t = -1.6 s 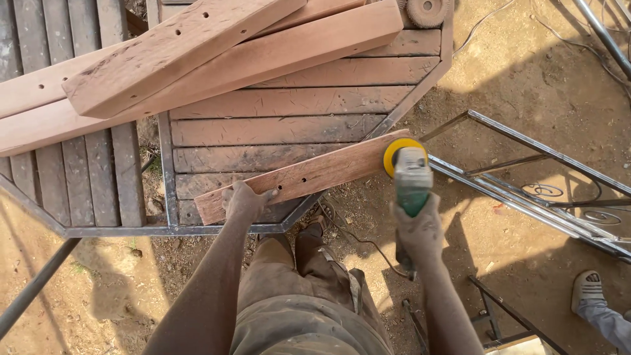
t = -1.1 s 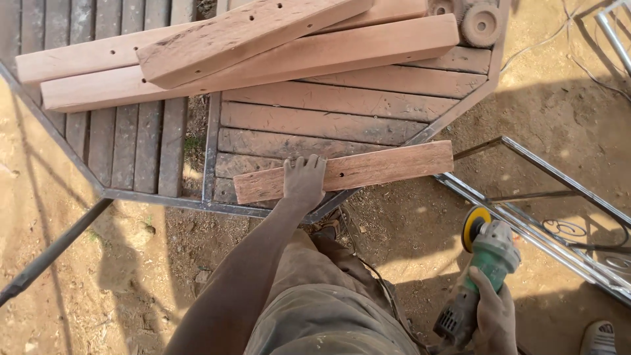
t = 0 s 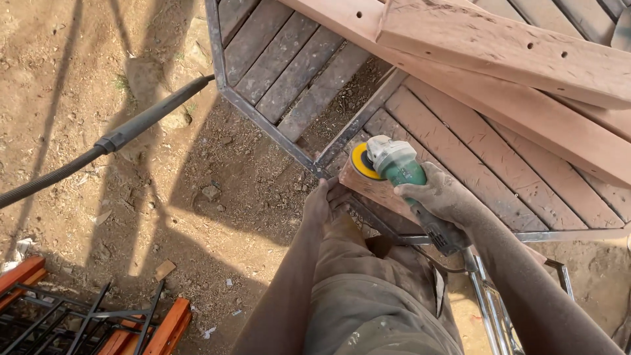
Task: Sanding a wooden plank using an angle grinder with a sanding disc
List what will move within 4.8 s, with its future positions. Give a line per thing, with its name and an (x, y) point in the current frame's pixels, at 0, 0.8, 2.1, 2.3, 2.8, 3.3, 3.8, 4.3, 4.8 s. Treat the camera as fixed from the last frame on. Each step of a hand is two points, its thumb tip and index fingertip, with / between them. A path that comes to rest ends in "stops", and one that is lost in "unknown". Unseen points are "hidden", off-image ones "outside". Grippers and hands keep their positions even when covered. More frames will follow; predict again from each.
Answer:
green angle grinder with sanding disc: (409, 180) (468, 216) (618, 290) (522, 228) (414, 172) (565, 266) outside outside (479, 209)
short wooden plank with drilled holes: (424, 215) (420, 210) (441, 220) (432, 212) (438, 221) (433, 215) (437, 218) (443, 208) (434, 205)
left hand: (321, 180)/(337, 178) (380, 193)/(380, 198) (376, 204)/(391, 209) (348, 207)/(375, 198) (343, 201)/(372, 193) (359, 199)/(373, 198) (452, 204)/(407, 234) (413, 211)/(419, 212) (330, 191)/(361, 179)
right hand: (386, 198)/(405, 189) (451, 234)/(465, 218) (603, 292)/(616, 297) (500, 244)/(509, 232) (398, 190)/(410, 179) (556, 272)/(564, 271) outside outside (458, 227)/(470, 213)

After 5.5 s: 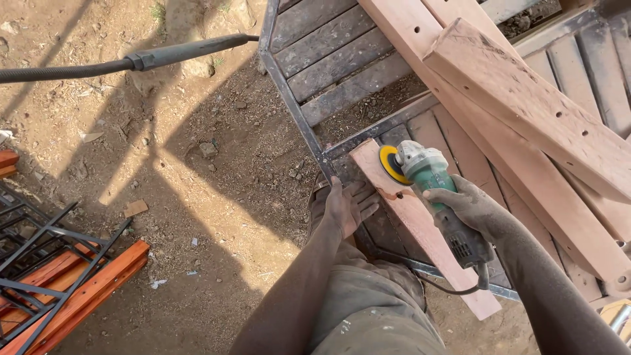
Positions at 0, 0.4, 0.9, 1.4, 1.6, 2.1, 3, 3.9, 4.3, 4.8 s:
green angle grinder with sanding disc: (437, 190) (481, 255) outside outside (548, 336) (434, 162) outside (556, 346) (469, 239) (439, 158)
short wooden plank with drilled holes: (422, 227) (421, 228) (412, 215) (419, 220) (425, 227) (425, 226) (423, 223) (406, 231) (401, 227) (399, 219)
left hand: (332, 177)/(363, 183) (364, 189)/(386, 201) (363, 207)/(385, 209) (377, 218)/(395, 218) (377, 215)/(398, 215) (362, 196)/(386, 202) (428, 222)/(399, 219) (408, 238)/(395, 230) (362, 205)/(360, 204) (397, 220)/(387, 227)
right hand: (418, 197)/(431, 195) (458, 260)/(472, 250) (524, 354)/(530, 350) outside (527, 336)/(535, 333) (410, 172)/(424, 169) outside (541, 344)/(548, 346) (442, 244)/(456, 240) (416, 168)/(432, 166)

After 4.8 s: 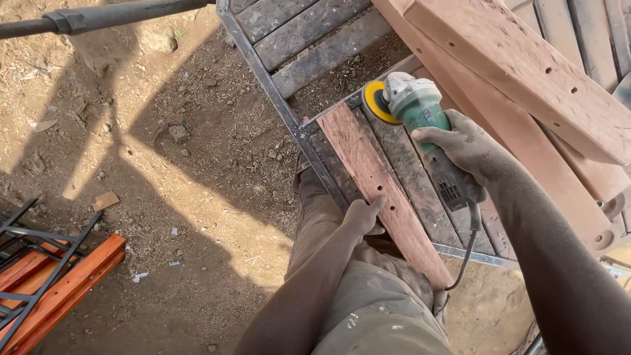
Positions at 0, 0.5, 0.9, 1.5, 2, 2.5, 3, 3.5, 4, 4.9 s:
green angle grinder with sanding disc: (427, 128) (405, 128) (418, 157) (481, 262) (509, 340) (482, 252) (405, 137) (466, 249) outside (483, 260)
left hand: (382, 198)/(372, 206) (364, 188)/(363, 192) (344, 190)/(358, 191) (374, 202)/(375, 206) (371, 208)/(373, 213) (362, 204)/(373, 205) (350, 189)/(362, 193) (340, 187)/(360, 192) (422, 204)/(365, 217) (320, 174)/(331, 161)
right hand: (402, 141)/(419, 138) (386, 137)/(397, 134) (404, 167)/(413, 162) (467, 274)/(472, 264) (497, 340)/(506, 333) (464, 256)/(469, 254) (385, 143)/(397, 139) (447, 257)/(463, 236) outside (469, 266)/(480, 262)

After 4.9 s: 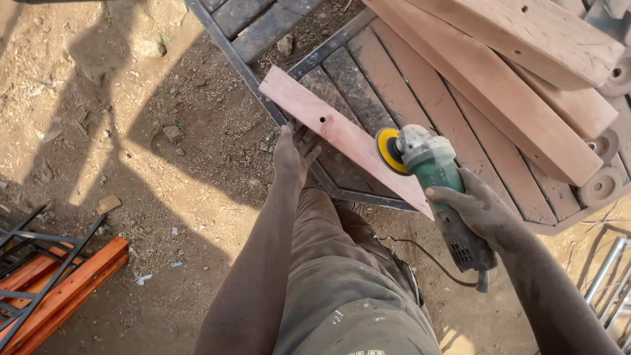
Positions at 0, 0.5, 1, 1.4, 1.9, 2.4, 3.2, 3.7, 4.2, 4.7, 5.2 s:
green angle grinder with sanding disc: (442, 184) (312, 54) (348, 97) (430, 167) (523, 276) (490, 218) (344, 87) (517, 250) (547, 317) (480, 199) (333, 54)
short wooden plank with drilled holes: (350, 141) (350, 142) (352, 144) (350, 142) (347, 142) (358, 148) (350, 143) (351, 142) (362, 134) (355, 143) (354, 141)
left hand: (282, 127)/(297, 118) (258, 113)/(289, 112) (260, 117)/(288, 113) (309, 146)/(336, 144) (309, 153)/(332, 150) (310, 145)/(326, 142) (263, 123)/(295, 121) (324, 126)/(325, 134) (363, 142)/(348, 142) (298, 128)/(310, 125) (278, 116)/(302, 116)
right hand: (426, 191)/(440, 190) (291, 66)/(316, 66) (328, 111)/(350, 111) (403, 173)/(420, 172) (504, 271)/(512, 269) (476, 220)/(481, 220) (323, 100)/(346, 102) (499, 252)/(510, 257) (533, 316)/(539, 324) (458, 205)/(470, 202) (307, 68)/(334, 67)

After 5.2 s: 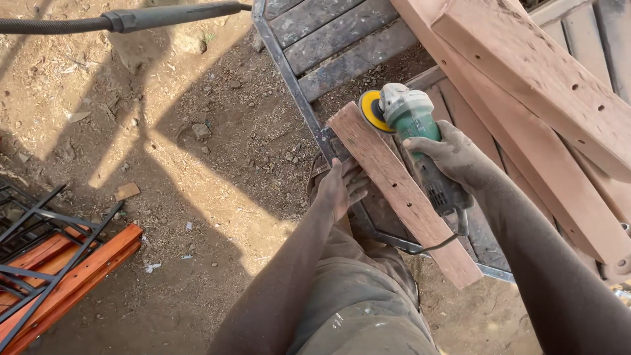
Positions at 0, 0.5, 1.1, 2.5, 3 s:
green angle grinder with sanding disc: (419, 136) (444, 190) outside outside outside
short wooden plank with drilled holes: (404, 195) (402, 195) (408, 201) (532, 212) (550, 265)
left hand: (334, 159)/(354, 158) (325, 152)/(347, 154) (428, 244)/(433, 219) (502, 249)/(528, 190) (506, 315)/(561, 244)
right hand: (394, 148)/(414, 142) (422, 195)/(439, 196) outside outside outside

